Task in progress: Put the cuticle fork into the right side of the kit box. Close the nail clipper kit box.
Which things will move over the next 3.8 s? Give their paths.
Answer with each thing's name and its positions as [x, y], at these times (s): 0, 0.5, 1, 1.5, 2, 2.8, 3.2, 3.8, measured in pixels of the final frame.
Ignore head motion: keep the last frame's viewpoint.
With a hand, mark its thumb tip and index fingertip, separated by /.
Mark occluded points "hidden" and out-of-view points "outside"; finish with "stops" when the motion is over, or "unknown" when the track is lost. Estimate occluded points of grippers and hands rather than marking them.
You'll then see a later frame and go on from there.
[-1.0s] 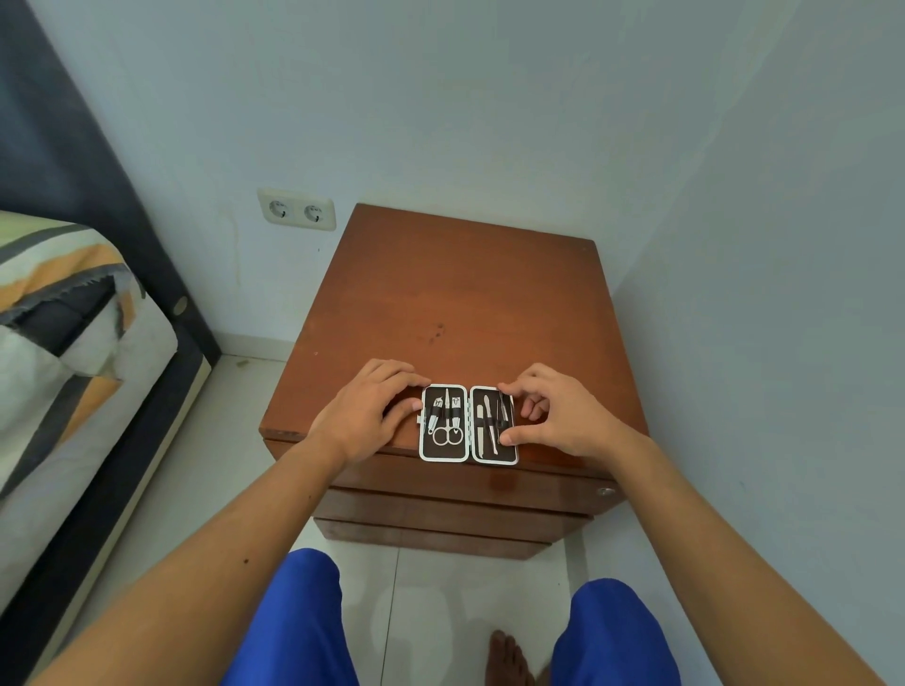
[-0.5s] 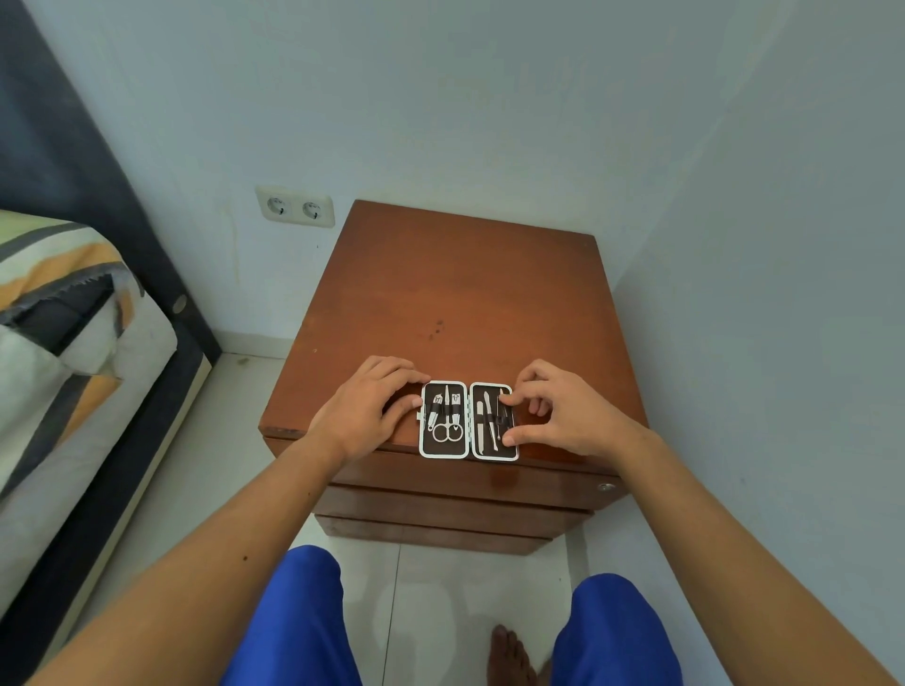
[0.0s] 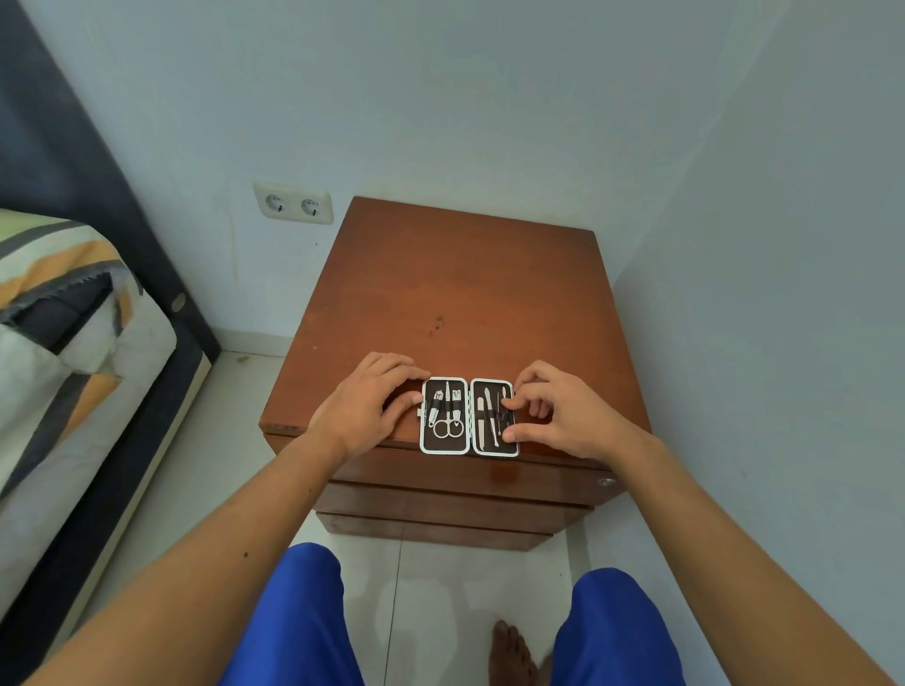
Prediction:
thin metal cuticle fork: [505, 413] [508, 413] [506, 395] [506, 395] [506, 395] hidden hidden hidden
checkered nail clipper kit box: [470, 417] [470, 416] [470, 418] [476, 403] [469, 381] [456, 392] stops
left hand: [416, 391]/[427, 372] [417, 391]/[426, 372] [416, 391]/[427, 371] [421, 398]/[422, 384] [423, 401]/[418, 387] [425, 393]/[427, 357] [428, 398]/[427, 363] [383, 418]/[368, 366]
right hand: [505, 436]/[506, 412] [505, 434]/[508, 415] [510, 447]/[513, 382] [528, 430]/[508, 368] [497, 355]/[484, 344] [465, 413]/[458, 386] [465, 413]/[459, 385] [508, 441]/[536, 375]

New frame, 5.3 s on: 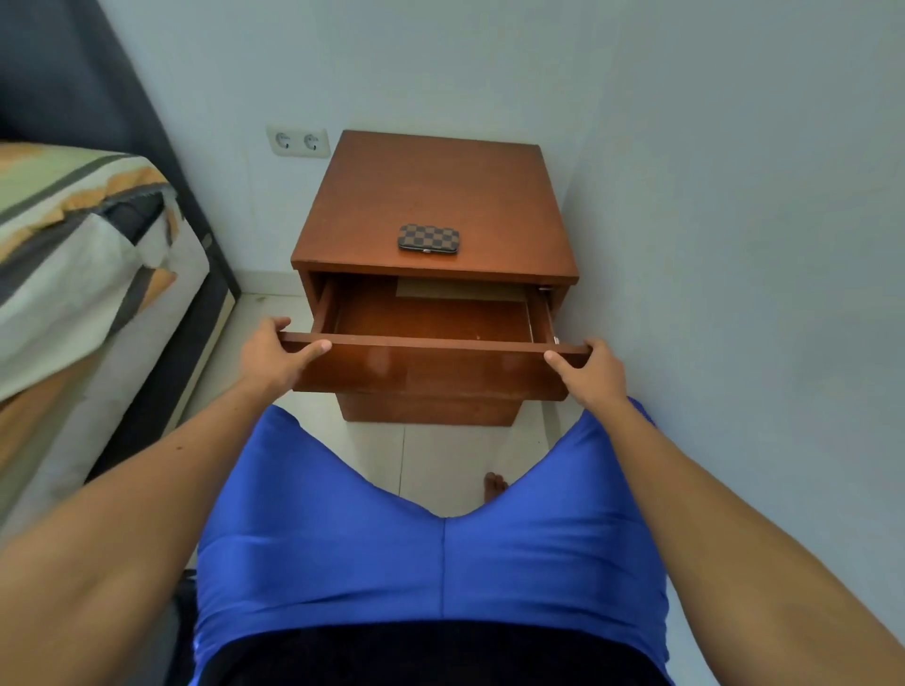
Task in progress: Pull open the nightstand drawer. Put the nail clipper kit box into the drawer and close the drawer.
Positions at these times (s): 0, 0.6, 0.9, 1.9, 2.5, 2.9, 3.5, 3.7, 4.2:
checkered nail clipper kit box: [428, 239] [428, 239] [428, 239] [425, 233] [421, 320] [418, 328] [402, 254] [402, 254] hidden
wooden nightstand drawer: [436, 339] [431, 352] [430, 356] [430, 356] [430, 356] [430, 356] [421, 327] [425, 315] [424, 303]
left hand: [332, 342]/[290, 323] [331, 362]/[287, 339] [352, 316]/[314, 285] [390, 227]/[379, 208] stops
right hand: [546, 353]/[583, 342] [548, 369]/[589, 352] [503, 335]/[534, 303] [427, 255]/[435, 222] [426, 354]/[427, 322] [429, 373]/[425, 337] [428, 369]/[425, 294] [427, 348]/[435, 265] [434, 301]/[444, 247]

